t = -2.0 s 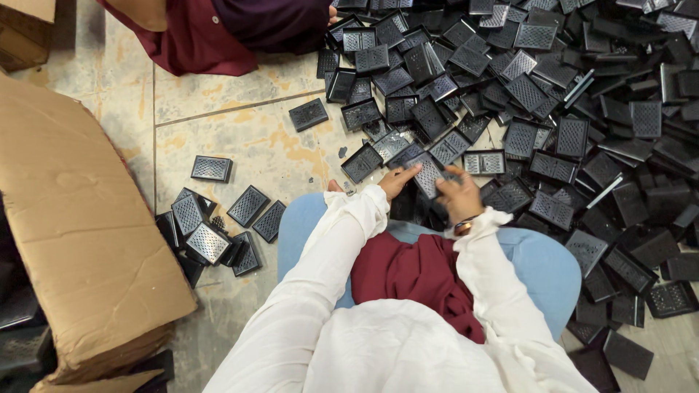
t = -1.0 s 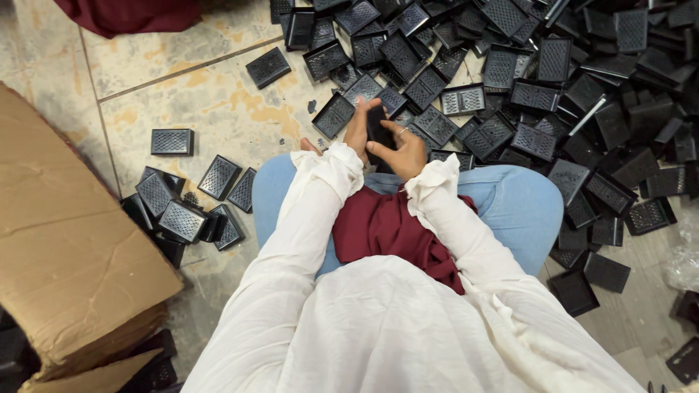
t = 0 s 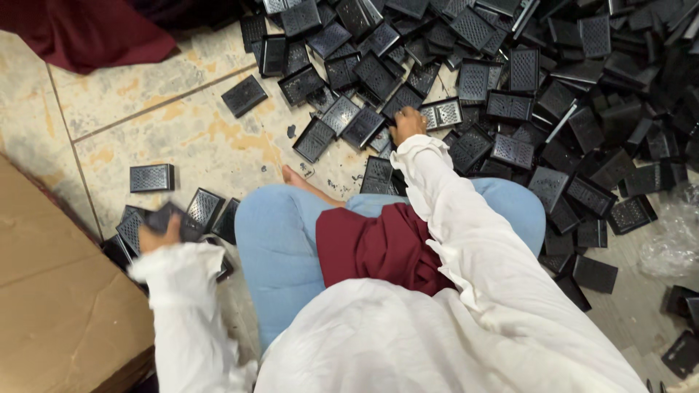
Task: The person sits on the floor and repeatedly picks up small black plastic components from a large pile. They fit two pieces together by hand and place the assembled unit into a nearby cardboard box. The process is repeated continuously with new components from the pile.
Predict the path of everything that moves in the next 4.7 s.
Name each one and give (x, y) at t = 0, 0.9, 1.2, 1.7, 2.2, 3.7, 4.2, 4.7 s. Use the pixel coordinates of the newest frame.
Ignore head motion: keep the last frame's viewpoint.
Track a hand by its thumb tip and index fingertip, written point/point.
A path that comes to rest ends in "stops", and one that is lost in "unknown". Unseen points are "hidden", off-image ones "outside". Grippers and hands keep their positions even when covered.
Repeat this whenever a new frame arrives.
black plastic case half: (175, 224) (189, 295) stops
black plastic case half: hidden (346, 146) (353, 152) (365, 159) (366, 171) (228, 168) hidden hidden
black plastic case half: hidden hidden (443, 37) (430, 120) (383, 162) (228, 165) (214, 251) (214, 251)
left hand: (182, 210)/(158, 211) (346, 122)/(337, 116) (356, 127)/(348, 119) (375, 119)/(377, 124) (371, 137)/(382, 135) (238, 179)/(207, 174) (185, 213)/(144, 210) (368, 136)/(352, 117)
right hand: (388, 124)/(390, 108) (402, 77)/(425, 24) (418, 68)/(429, 30) (430, 126)/(432, 114) (381, 180)/(383, 152) (362, 185)/(362, 171) (402, 150)/(433, 116) (448, 141)/(468, 125)

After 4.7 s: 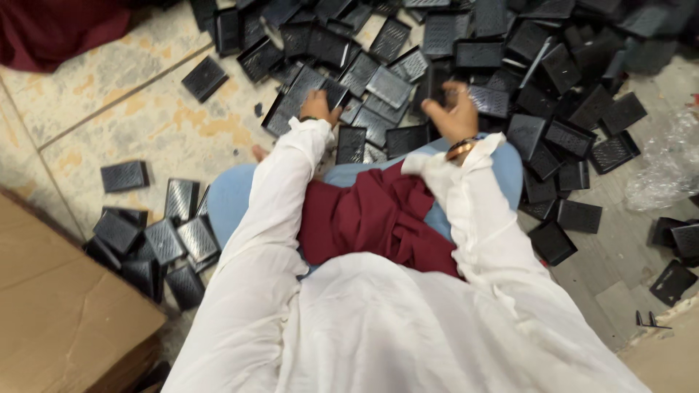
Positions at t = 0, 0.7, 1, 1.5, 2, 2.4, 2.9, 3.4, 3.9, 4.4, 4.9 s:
black plastic case half: (331, 96) (333, 106) (334, 122) (337, 132) (331, 143) (313, 145) (141, 218) hidden hidden hidden hidden
black plastic case half: (436, 85) (380, 106) (349, 123) (348, 133) (337, 145) (311, 147) (135, 217) (162, 238) stops
black plastic case half: hidden hidden hidden hidden hidden hidden hidden hidden (322, 137) (331, 153) (348, 135)
left hand: (342, 106)/(323, 88) (326, 93)/(325, 70) (301, 93)/(326, 94) (299, 101)/(321, 100) (310, 122)/(316, 113) (297, 124)/(293, 110) (164, 208)/(122, 212) (213, 161)/(200, 151) (311, 109)/(318, 102) (324, 126)/(325, 124) (356, 104)/(347, 93)
right hand: (422, 100)/(441, 80) (368, 127)/(375, 100) (340, 148)/(348, 118) (341, 158)/(345, 125) (333, 169)/(337, 135) (343, 148)/(335, 133) (356, 147)/(351, 105) (367, 101)/(364, 93) (400, 74)/(404, 61) (403, 34)/outside (368, 87)/(370, 71)

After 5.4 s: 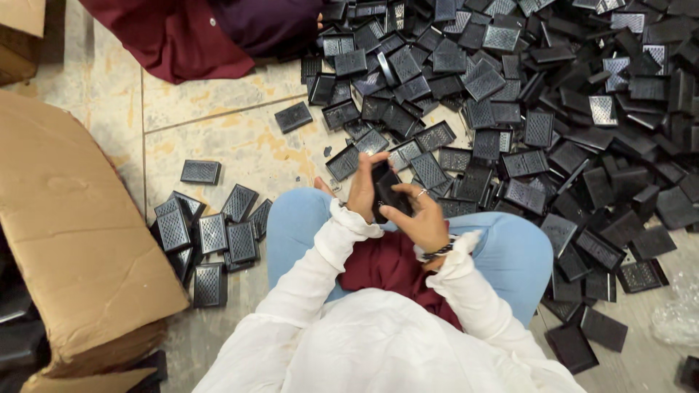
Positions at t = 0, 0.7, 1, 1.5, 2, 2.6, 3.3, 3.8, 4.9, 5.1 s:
black plastic case half: (382, 193) (377, 217) (374, 225) (367, 216) (346, 188) (360, 208) (361, 208) (362, 213) (341, 204) (348, 198)
black plastic case half: (395, 193) (383, 216) (380, 223) (372, 213) (370, 197) (369, 207) (369, 206) (368, 211) (341, 203) (349, 197)
left hand: (364, 160)/(388, 160) (364, 195)/(372, 190) (353, 200)/(370, 197) (353, 193)/(364, 188) (307, 168)/(350, 158) (336, 183)/(361, 172) (334, 181)/(362, 172) (340, 187)/(365, 178) (304, 167)/(341, 167) (325, 174)/(345, 165)
right hand: (387, 210)/(395, 188) (375, 235)/(383, 207) (375, 239)/(380, 213) (366, 233)/(374, 208) (362, 219)/(374, 188) (361, 226)/(370, 195) (364, 227)/(375, 199) (363, 233)/(370, 204) (372, 222)/(363, 214) (376, 216)/(371, 211)

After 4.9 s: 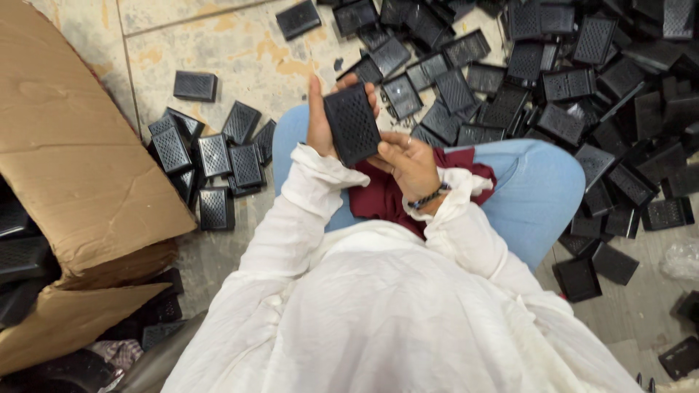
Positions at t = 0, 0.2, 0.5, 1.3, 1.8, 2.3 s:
black plastic case half: (352, 124) (359, 119) (361, 118) (372, 141) (377, 128) (379, 121)
black plastic case half: (352, 123) (360, 118) (361, 118) (376, 140) (383, 127) (387, 120)
left hand: (310, 78)/(354, 78) (334, 88)/(358, 79) (335, 82)/(368, 75) (370, 150)/(368, 127) (340, 104)/(373, 88) (335, 78)/(383, 72)
right hand: (386, 146)/(376, 137) (390, 140)/(384, 134) (387, 144)/(381, 134) (389, 162)/(390, 114) (370, 155)/(395, 110) (376, 143)/(394, 109)

